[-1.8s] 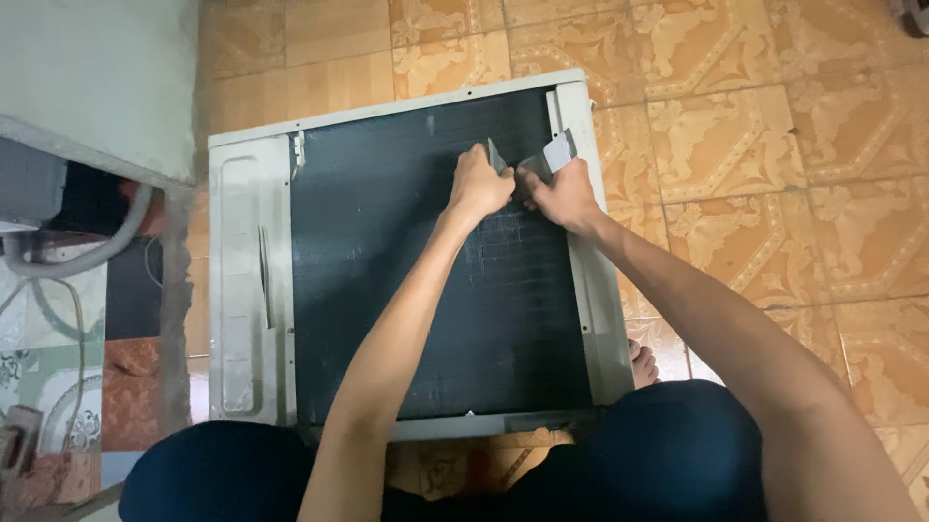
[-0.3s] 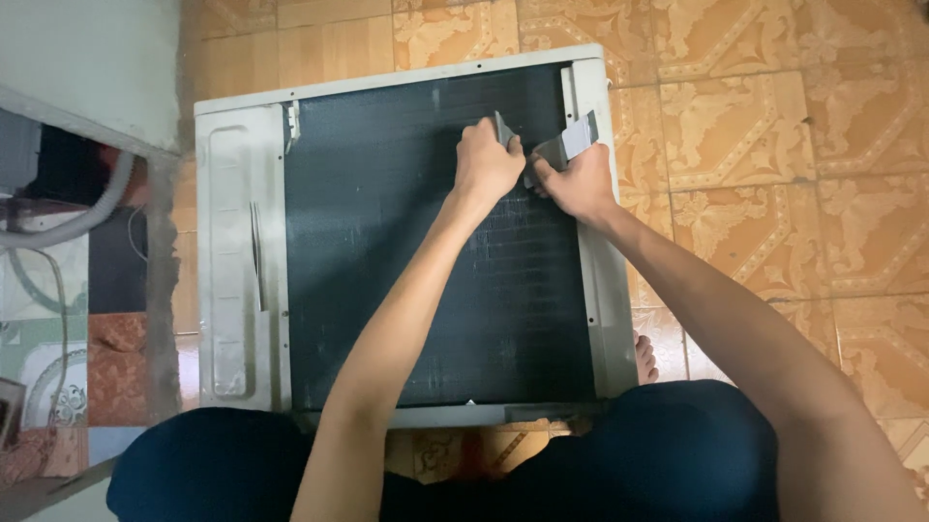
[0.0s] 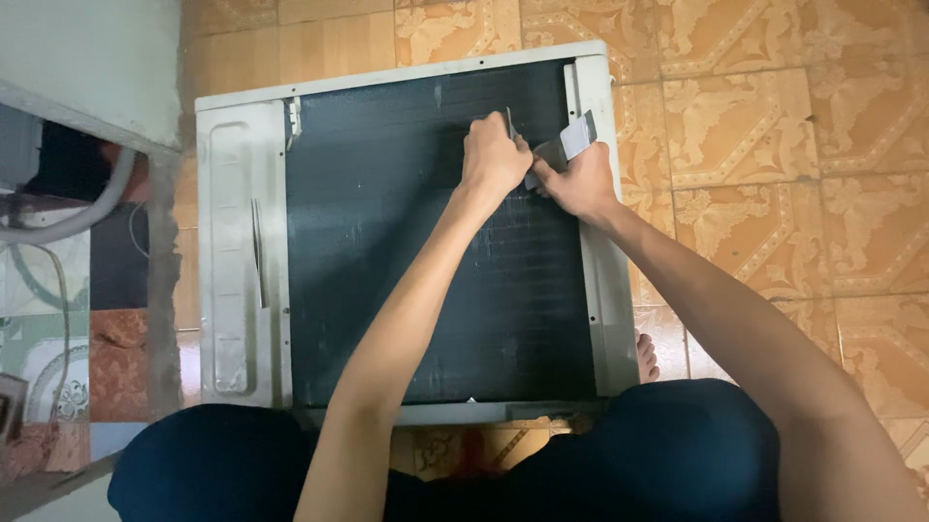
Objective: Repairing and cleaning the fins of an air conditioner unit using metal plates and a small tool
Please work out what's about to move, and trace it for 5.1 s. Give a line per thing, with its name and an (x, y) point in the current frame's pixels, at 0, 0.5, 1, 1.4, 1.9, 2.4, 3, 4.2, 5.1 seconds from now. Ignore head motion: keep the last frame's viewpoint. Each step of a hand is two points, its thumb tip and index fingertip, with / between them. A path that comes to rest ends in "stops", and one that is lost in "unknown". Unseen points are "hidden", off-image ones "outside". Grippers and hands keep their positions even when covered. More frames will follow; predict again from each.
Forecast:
plain metal plate: (509, 126) (514, 131) (506, 129) (504, 127) (488, 128) (487, 130) (373, 243) (425, 143) (462, 115)
metal plate with white label: (565, 142) (552, 140) (559, 136) (562, 136) (571, 140) (589, 133) (579, 130) (564, 136) (556, 142)
left hand: (515, 140)/(508, 140) (519, 151)/(507, 142) (516, 141)/(499, 139) (512, 139)/(497, 136) (505, 138)/(491, 145) (508, 132)/(486, 133) (385, 240)/(416, 218) (446, 137)/(442, 143) (473, 111)/(481, 105)
right hand: (536, 155)/(546, 171) (525, 156)/(549, 174) (534, 148)/(543, 167) (540, 146)/(541, 149) (540, 155)/(545, 140) (563, 136)/(563, 127) (566, 124)/(557, 123) (526, 145)/(536, 147) (527, 149)/(526, 159)

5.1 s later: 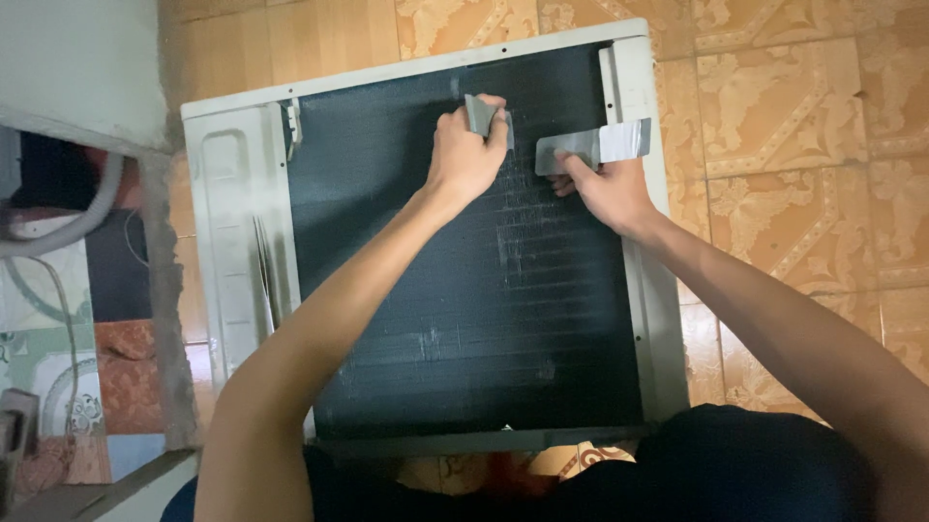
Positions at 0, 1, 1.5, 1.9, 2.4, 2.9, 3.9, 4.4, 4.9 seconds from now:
plain metal plate: (483, 117) (486, 108) (507, 106) (497, 115) (500, 116) (502, 119) (501, 120) (508, 127) (506, 128)
metal plate with white label: (592, 146) (592, 146) (587, 146) (577, 137) (570, 128) (549, 125) (572, 128) (576, 136) (567, 132)
left hand: (497, 113)/(505, 105) (499, 110)/(505, 107) (508, 121)/(505, 130) (504, 128)/(508, 143) (511, 131)/(502, 139) (508, 142)/(502, 146) (512, 139)/(499, 139) (515, 149)/(509, 154) (514, 144)/(501, 144)
right hand: (559, 155)/(556, 166) (562, 158)/(559, 154) (566, 163)/(561, 160) (554, 168)/(557, 134) (532, 150)/(550, 153) (535, 155)/(542, 155) (549, 139)/(543, 153) (551, 144)/(546, 152) (531, 155)/(542, 172)

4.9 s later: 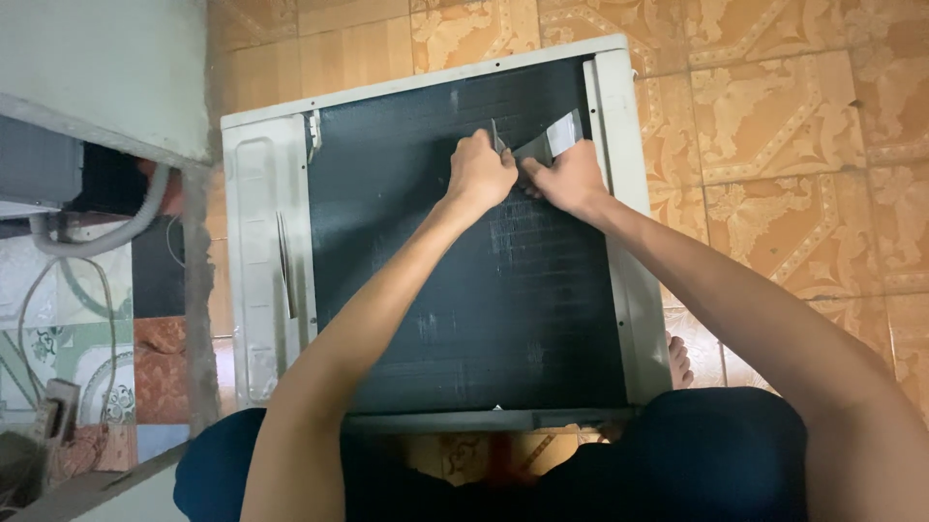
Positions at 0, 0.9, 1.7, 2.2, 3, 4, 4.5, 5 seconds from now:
plain metal plate: (498, 139) (482, 152) (344, 281) (349, 292) (296, 286) (281, 309) (235, 335) (235, 335)
metal plate with white label: (550, 141) (578, 140) (565, 215) (559, 219) (640, 182) (590, 195) (483, 267) (481, 265)
left hand: (504, 153)/(494, 154) (492, 153)/(484, 158) (422, 213)/(437, 184) (401, 230)/(426, 208) (367, 207)/(368, 204) (388, 235)/(372, 194) (371, 221)/(321, 165) (370, 232)/(321, 167)
right hand: (519, 161)/(529, 176) (555, 146)/(557, 139) (595, 195)/(542, 163) (587, 199)/(535, 178) (641, 180)/(649, 147) (609, 191)/(618, 141) (524, 265)/(503, 190) (588, 222)/(607, 127)

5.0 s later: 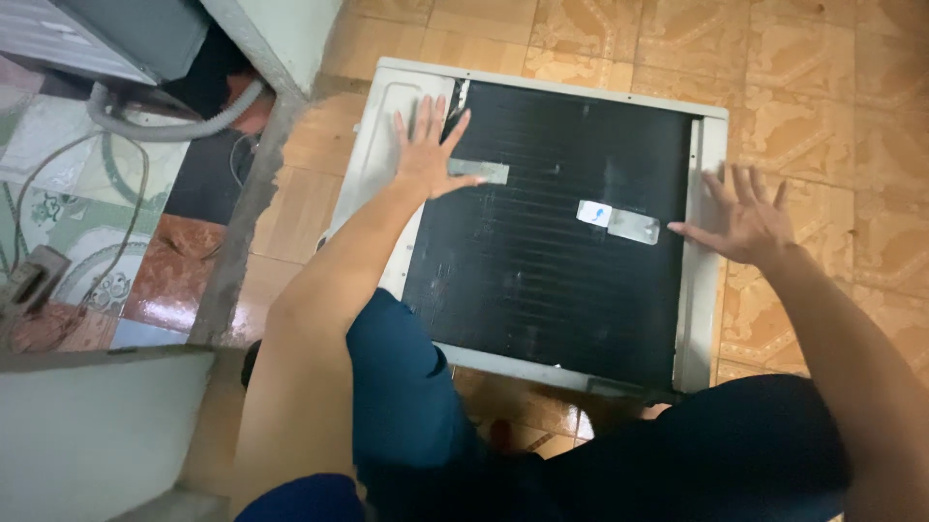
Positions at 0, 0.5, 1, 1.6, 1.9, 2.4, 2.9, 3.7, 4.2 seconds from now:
metal tweezers: (409, 173) (409, 173) (409, 173) (398, 190) (397, 186) (495, 132) (598, 184) (570, 177) (566, 191)
left hand: (483, 179)/(466, 111) (465, 159)/(454, 123) (402, 123)/(393, 117) (405, 148)/(396, 143) (410, 143)/(401, 147) (509, 104)/(513, 110) (562, 132)/(578, 130) (570, 151)/(574, 134) (567, 157)/(569, 140)
right hand: (675, 230)/(706, 168) (705, 211)/(727, 170) (707, 205)/(734, 174) (719, 199)/(744, 181) (721, 198)/(744, 183) (662, 190)/(681, 167) (586, 190)/(588, 215) (573, 203)/(569, 218) (569, 207)/(561, 229)

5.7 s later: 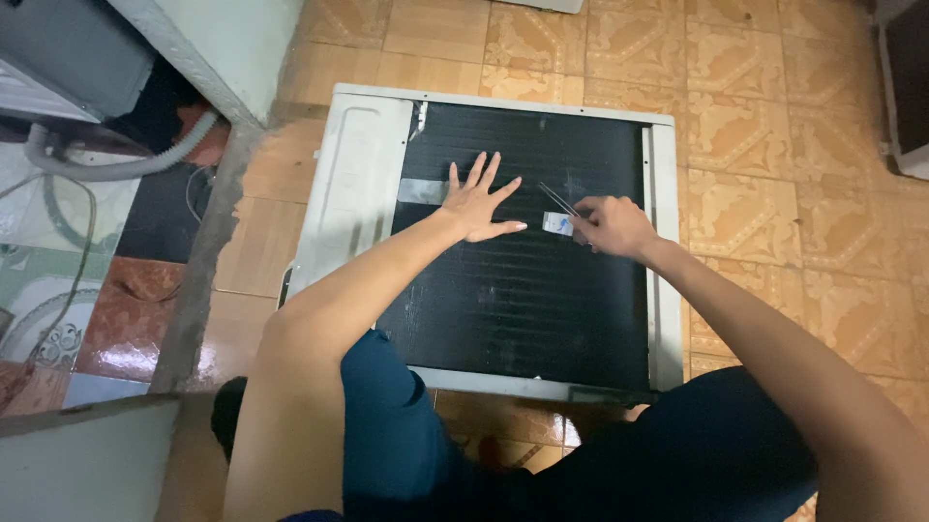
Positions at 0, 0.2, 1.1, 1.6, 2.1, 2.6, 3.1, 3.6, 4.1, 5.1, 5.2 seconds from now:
metal tweezers: (565, 204) (564, 206) (601, 194) (593, 192) (568, 211) (548, 207) (538, 190) (550, 195) (549, 197) (560, 198) (564, 200)
left hand: (523, 224)/(516, 182) (525, 228)/(520, 187) (529, 226)/(520, 179) (518, 216)/(508, 176) (531, 223)/(534, 187) (510, 205)/(503, 201) (501, 194)/(500, 196) (510, 195)/(506, 195) (529, 196)/(530, 191) (459, 253)/(485, 206) (460, 245)/(480, 199)
right hand: (578, 223)/(575, 212) (576, 224)/(576, 213) (617, 205)/(614, 202) (612, 208)/(614, 202) (592, 223)/(592, 213) (583, 217)/(585, 210) (591, 205)/(592, 177) (592, 198)/(592, 195) (566, 203)/(564, 198) (557, 210)/(554, 202) (564, 210)/(563, 204)

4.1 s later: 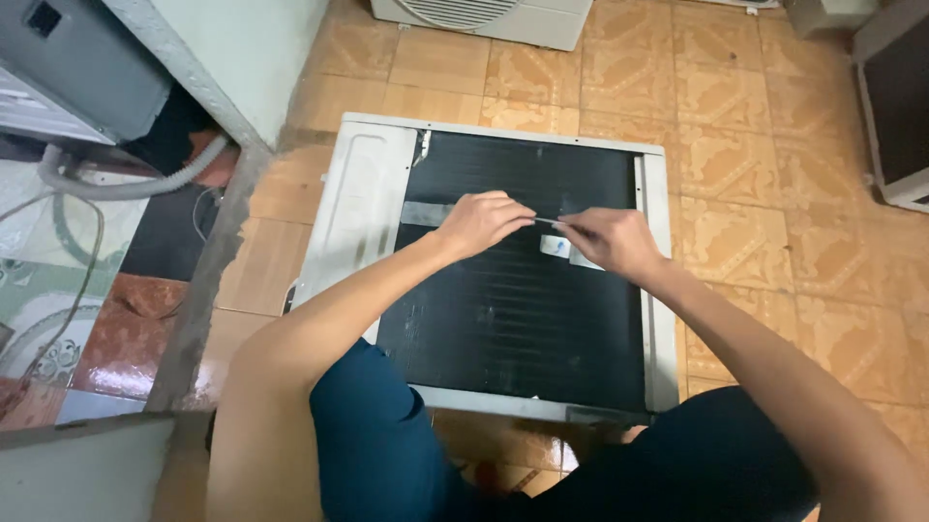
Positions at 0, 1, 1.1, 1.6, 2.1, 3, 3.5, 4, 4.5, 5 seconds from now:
metal tweezers: (549, 220) (559, 221) (563, 224) (623, 226) (616, 233) (635, 229) (662, 212) (653, 207) (646, 215) (646, 217)
left hand: (529, 219)/(530, 215) (460, 273)/(486, 228) (461, 265)/(482, 220) (467, 249)/(479, 210) (470, 244)/(480, 209) (471, 242)/(480, 209) (457, 227)/(457, 188) stops
right hand: (565, 227)/(562, 222) (556, 233)/(553, 226) (562, 233)/(561, 228) (604, 234)/(603, 229) (600, 240)/(600, 236) (617, 242)/(614, 231) (656, 218)/(655, 206) (645, 213)/(652, 200) (644, 226)/(639, 208) (643, 223)/(639, 206)

